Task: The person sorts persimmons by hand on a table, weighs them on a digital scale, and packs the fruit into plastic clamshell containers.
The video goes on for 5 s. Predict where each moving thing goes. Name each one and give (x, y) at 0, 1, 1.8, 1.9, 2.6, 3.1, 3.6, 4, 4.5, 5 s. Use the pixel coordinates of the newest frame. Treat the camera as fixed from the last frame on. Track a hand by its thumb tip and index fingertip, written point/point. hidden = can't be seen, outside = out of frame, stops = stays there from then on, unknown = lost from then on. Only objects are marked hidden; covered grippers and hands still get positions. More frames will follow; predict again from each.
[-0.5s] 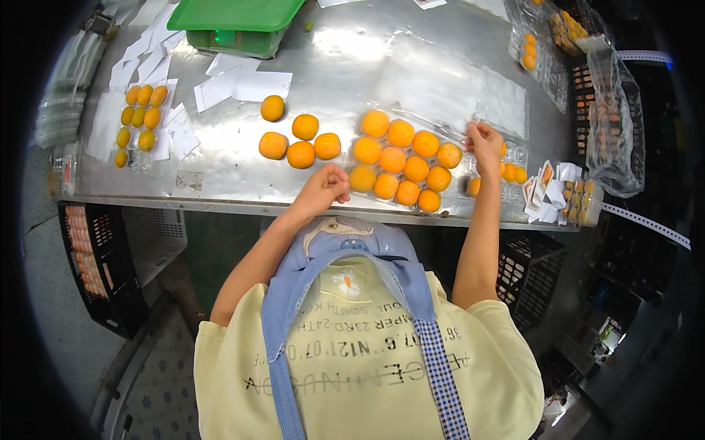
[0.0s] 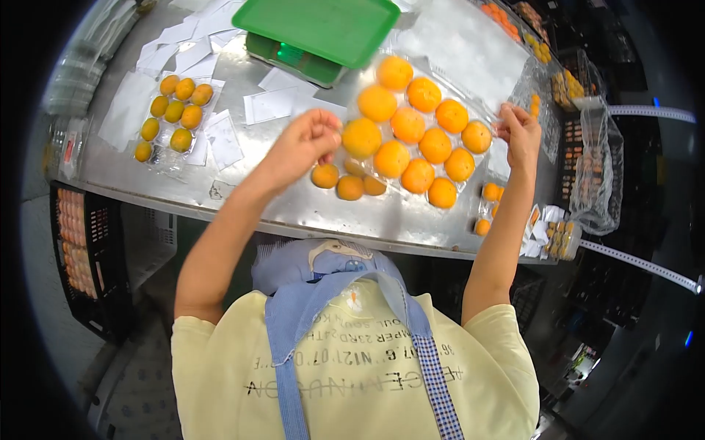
open clear clamshell with twelve orange fruits: (427, 121) outside (439, 136) stops
green digital scale: (314, 31) (314, 31) (314, 31) (314, 31) (320, 23) (300, 26) (293, 27) (293, 25) (288, 28) (288, 30)
left hand: (339, 137)/(340, 129) (245, 7)/(249, 13) (392, 151)/(388, 146) (391, 153)/(388, 147) (289, 73)/(279, 67) (245, 62)/(248, 62) (243, 84)/(233, 79) (253, 92)/(240, 82) (255, 94)/(236, 79) (257, 91)/(242, 77)
right hand: (504, 105)/(500, 105) outside (484, 133)/(483, 135) (480, 134)/(478, 137) (389, 28)/(386, 6) (372, 43)/(375, 20) (386, 30)/(387, 15) (375, 12)/(373, 2) outside outside

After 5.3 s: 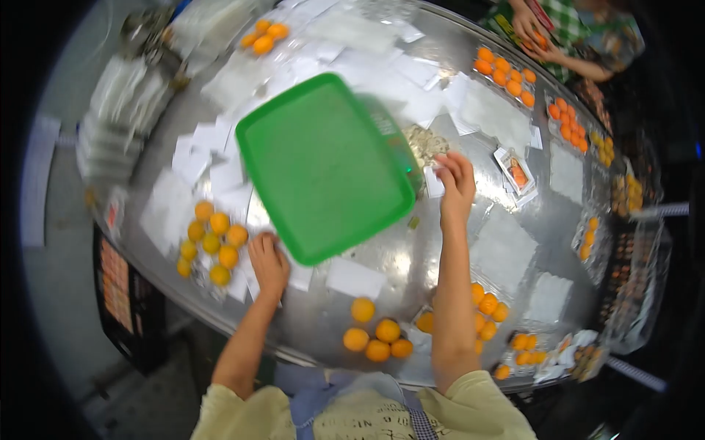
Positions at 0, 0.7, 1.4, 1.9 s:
green digital scale: (328, 167) (330, 159) (345, 157) (404, 174)
left hand: (276, 249)/(275, 238) (267, 254)/(265, 247) stops
right hand: (442, 170)/(444, 155) (320, 254)/(320, 238) (335, 250)/(337, 238) (410, 253)/(407, 243)

